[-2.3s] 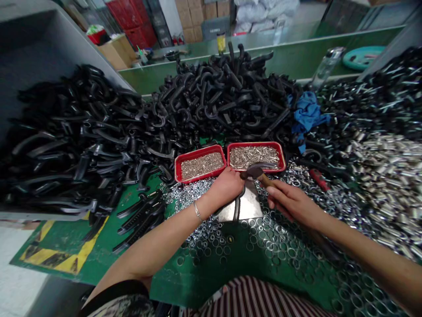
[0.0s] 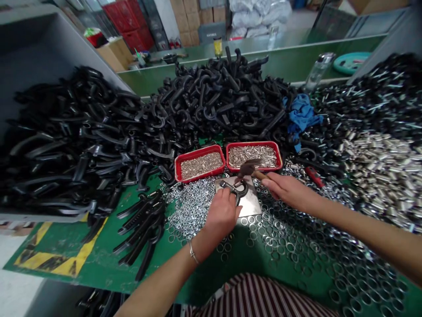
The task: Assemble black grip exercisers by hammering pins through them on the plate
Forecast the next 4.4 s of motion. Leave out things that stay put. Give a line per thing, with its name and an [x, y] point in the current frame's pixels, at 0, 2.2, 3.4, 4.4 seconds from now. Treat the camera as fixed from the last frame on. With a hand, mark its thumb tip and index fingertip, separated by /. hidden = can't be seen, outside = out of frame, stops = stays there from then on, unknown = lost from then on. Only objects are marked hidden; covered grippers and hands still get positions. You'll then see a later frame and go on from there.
wooden-handled hammer: [277, 188] [339, 224] stops
black grip exerciser: [235, 193] [107, 240] hidden hidden
bunch of black grip exercisers: [142, 227] [91, 282] [96, 289] outside
left hand: [242, 206]/[235, 200] [106, 257]/[108, 247] [151, 293]/[151, 263] unknown
right hand: [262, 181]/[265, 190] [103, 282]/[124, 247] [98, 244]/[107, 252] outside

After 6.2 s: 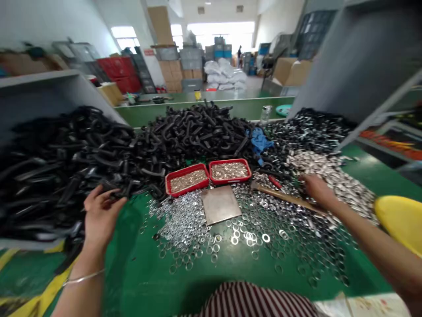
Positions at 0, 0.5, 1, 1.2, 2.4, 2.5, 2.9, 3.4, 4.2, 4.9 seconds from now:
black T-shaped grip handle: hidden [146, 192] [167, 192] [195, 196] [205, 197] [222, 199] [224, 202] [218, 211] [210, 195] [175, 211]
silver metal spring: hidden hidden hidden [238, 171] [231, 187] [230, 188] [229, 193] [224, 206] [222, 202] [228, 208]
black-knobbed adjusting screw: hidden hidden hidden [230, 179] [227, 191] [226, 190] hidden hidden [217, 209] [221, 205]

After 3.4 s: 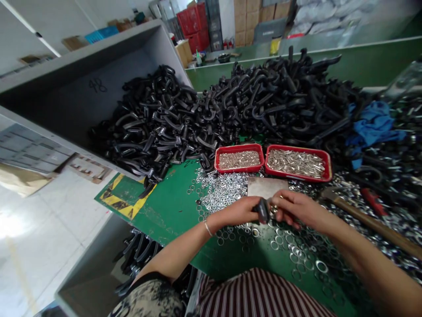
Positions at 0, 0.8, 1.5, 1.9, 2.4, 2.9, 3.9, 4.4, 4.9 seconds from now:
black T-shaped grip handle: [262, 210] [258, 188] [215, 189] [265, 201] [272, 193] [268, 182] [245, 187] [268, 193] [276, 189]
silver metal spring: [274, 209] [274, 205] [277, 212] [281, 210] [296, 187] [287, 181] [248, 170] [260, 175] [268, 179]
black-knobbed adjusting screw: hidden [264, 210] [268, 205] [276, 216] [286, 191] [278, 182] hidden hidden hidden
left hand: [265, 218]/[268, 214] [250, 193]/[259, 186] [217, 193]/[219, 189] [283, 206]/[280, 203] [280, 196]/[283, 191] [270, 186]/[266, 176] [249, 174]/[247, 176] [269, 176]/[273, 181] [275, 181]/[275, 182]
right hand: [271, 200]/[275, 208] [278, 202]/[273, 204] [278, 205]/[270, 200] [286, 209]/[285, 206] [295, 191]/[292, 186] [288, 182]/[288, 179] [305, 198]/[303, 200] [302, 201]/[302, 204] [284, 193]/[281, 191]

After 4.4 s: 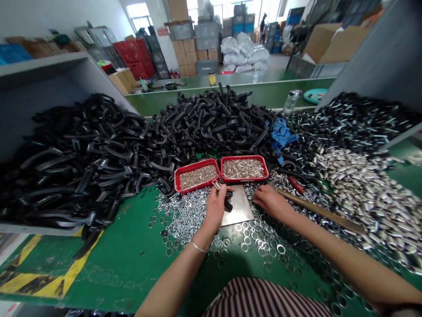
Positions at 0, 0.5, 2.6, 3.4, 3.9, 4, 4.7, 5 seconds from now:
silver metal spring: [217, 186] [224, 188] hidden [218, 191] [223, 197] [216, 197] [234, 196] [234, 196]
right hand: [256, 198]/[257, 201] [238, 197]/[237, 196] [234, 193]/[231, 199] [230, 203]/[234, 210] [234, 206]/[236, 216] [233, 209]/[236, 217] [285, 204]/[283, 207] [298, 203]/[296, 198]

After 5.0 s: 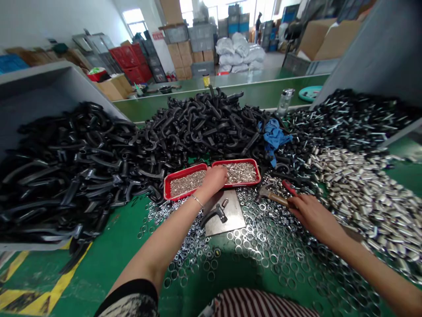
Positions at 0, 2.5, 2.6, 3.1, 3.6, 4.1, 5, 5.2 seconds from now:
wooden-handled hammer: [307, 212] [280, 246] [278, 243] [274, 246] [265, 241] [256, 236] stops
black T-shaped grip handle: [215, 214] hidden hidden hidden [222, 227] [225, 221] [223, 225] [222, 224]
black hooked grip handle: hidden hidden hidden [282, 177] [207, 220] [214, 208] [217, 206] [213, 212]
left hand: [224, 176]/[226, 178] [268, 176]/[268, 176] [270, 173]/[269, 172] [280, 176]/[283, 166] [205, 204]/[213, 208] [216, 195]/[222, 204] [228, 214]/[219, 208] [222, 189]/[218, 191]
right hand: [292, 209]/[290, 204] [231, 205]/[225, 203] [233, 206]/[228, 206] [238, 202]/[232, 197] [218, 203]/[223, 206] [222, 195]/[227, 199] [226, 191]/[227, 188] [233, 173]/[234, 174]

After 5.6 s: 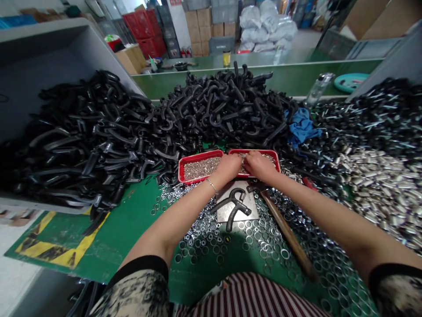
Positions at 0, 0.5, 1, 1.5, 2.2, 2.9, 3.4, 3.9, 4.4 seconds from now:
wooden-handled hammer: [282, 225] [282, 225] [282, 225] [282, 225] [292, 212] [297, 233] [278, 242] stops
black T-shaped grip handle: [235, 213] [235, 213] [234, 214] [235, 212] [242, 207] [241, 208] [232, 204] [228, 206] [228, 202]
black hooked grip handle: [227, 200] [227, 200] [233, 194] [235, 194] [237, 191] [238, 193] [245, 207] [242, 206] [242, 205]
red-handled screwdriver: [309, 184] [309, 184] [309, 184] [309, 184] [309, 184] [309, 184] [311, 179] [313, 173] [250, 180]
left hand: [239, 163]/[241, 165] [234, 183]/[234, 182] [234, 197]/[231, 200] [235, 198]/[233, 200] [239, 210]/[241, 198] [240, 209]/[233, 186] [237, 208]/[230, 195] [233, 205]/[229, 194] [236, 203]/[229, 191]
right hand: [246, 164]/[247, 164] [260, 169]/[258, 169] [247, 189]/[248, 191] [250, 192]/[249, 191] [270, 199]/[267, 191] [266, 203]/[259, 201] [304, 184]/[310, 180] [298, 179]/[307, 179] [244, 179]/[248, 178]

